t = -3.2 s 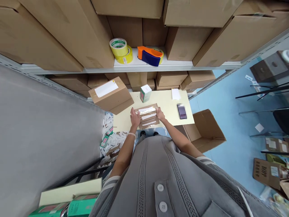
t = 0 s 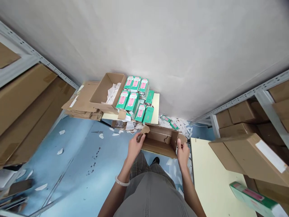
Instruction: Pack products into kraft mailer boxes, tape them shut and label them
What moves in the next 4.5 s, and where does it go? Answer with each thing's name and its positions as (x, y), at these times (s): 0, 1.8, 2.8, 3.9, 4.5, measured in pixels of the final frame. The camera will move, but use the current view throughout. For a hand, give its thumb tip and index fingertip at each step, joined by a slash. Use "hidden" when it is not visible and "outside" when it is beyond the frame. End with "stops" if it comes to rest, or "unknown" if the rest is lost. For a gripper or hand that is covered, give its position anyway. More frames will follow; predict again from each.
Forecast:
small kraft mailer box: (160, 141) (133, 94) (132, 94) (135, 93) (134, 95)
handful of white paper filler: hidden (114, 98) (107, 83) (136, 92) (131, 96)
left hand: (145, 134)/(143, 134) (121, 104)/(119, 98) (106, 82)/(103, 77) (131, 94)/(134, 97) (121, 86)/(126, 88)
right hand: (179, 140)/(180, 149) (144, 92)/(145, 101) (144, 91)/(146, 99) (148, 94)/(150, 104) (149, 97)/(150, 106)

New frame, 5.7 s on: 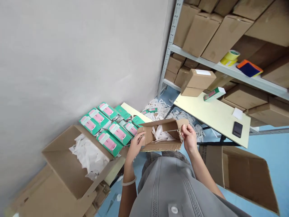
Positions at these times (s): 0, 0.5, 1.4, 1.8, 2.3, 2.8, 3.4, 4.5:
small kraft mailer box: (161, 136) (197, 125) (220, 104) (217, 105) (221, 102) stops
green and white product box: (214, 95) (214, 95) (214, 95) (214, 95) (214, 95) (214, 93) (225, 89) (229, 90)
handful of white paper filler: (161, 134) (191, 125) (210, 106) (209, 106) stops
left hand: (144, 137)/(146, 132) (182, 124)/(180, 118) (210, 102)/(209, 97) (211, 103)/(209, 97) (214, 104)/(210, 94) (211, 103)/(208, 95) (208, 103)/(208, 95) (220, 82)/(217, 85)
right hand: (182, 125)/(184, 131) (222, 120)/(221, 128) (236, 105)/(235, 110) (229, 107)/(228, 109) (233, 99)/(234, 98) (216, 90)/(219, 87) (229, 88)/(236, 83) unknown

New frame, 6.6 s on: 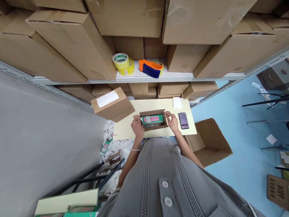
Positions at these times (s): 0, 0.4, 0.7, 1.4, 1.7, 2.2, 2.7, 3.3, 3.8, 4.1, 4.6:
orange and blue tape dispenser: (151, 68) (151, 68) (151, 68) (151, 68) (151, 68) (151, 68) (151, 68) (151, 68) (149, 68) (148, 70) (160, 111)
left hand: (141, 126)/(141, 121) (142, 124)/(133, 117) (147, 124)/(143, 118) (144, 123)/(143, 117) (142, 123)/(142, 117) (143, 121)/(143, 113) (149, 125)/(149, 117) (152, 128)/(153, 118) stops
right hand: (169, 118)/(166, 114) (166, 120)/(167, 114) (161, 121)/(161, 116) (162, 120)/(162, 115) (163, 119)/(165, 110) (163, 119)/(160, 109) (163, 121)/(160, 117) (161, 100)/(159, 91) (148, 70)/(152, 67) (150, 67)/(152, 71) (160, 100)/(167, 107)

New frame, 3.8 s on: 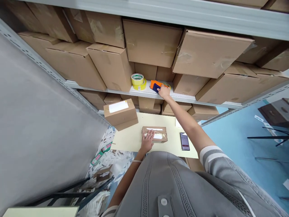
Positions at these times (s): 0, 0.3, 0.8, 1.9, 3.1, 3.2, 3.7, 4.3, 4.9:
orange and blue tape dispenser: (158, 87) (157, 89) (163, 125) (161, 131) (152, 131) stops
left hand: (153, 143)/(155, 132) (152, 143)/(155, 132) (152, 143)/(155, 132) (155, 132)/(153, 130) (141, 133)/(137, 132) (141, 133)/(139, 132) (143, 133)/(140, 133) (144, 131)/(143, 130) (148, 145)/(145, 127)
right hand: (158, 89)/(161, 87) (160, 87)/(161, 90) (164, 115)/(170, 123) (164, 123)/(166, 132) (153, 125)/(157, 131) stops

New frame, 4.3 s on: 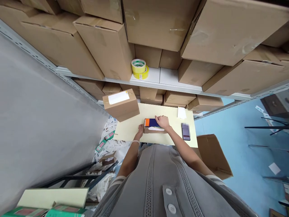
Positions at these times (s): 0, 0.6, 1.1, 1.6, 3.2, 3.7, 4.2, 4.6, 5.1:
orange and blue tape dispenser: (154, 123) (154, 123) (154, 122) (172, 122) (176, 128) (172, 125) (170, 124) (173, 130) (165, 138)
small kraft mailer box: (154, 128) (154, 129) (155, 128) (157, 126) (156, 121) (157, 113) stops
left hand: (146, 122)/(145, 121) (149, 136)/(147, 119) (149, 134)/(150, 121) (148, 133)/(148, 119) (148, 122)/(150, 111) (158, 123)/(162, 109) (161, 123)/(167, 110) stops
right hand: (155, 117)/(158, 122) (156, 117)/(158, 121) (155, 116)/(158, 121) (175, 116)/(178, 121) (177, 121)/(178, 124) (174, 121)/(171, 124) (171, 126)/(173, 124) (174, 133)/(175, 127) (166, 140)/(167, 133)

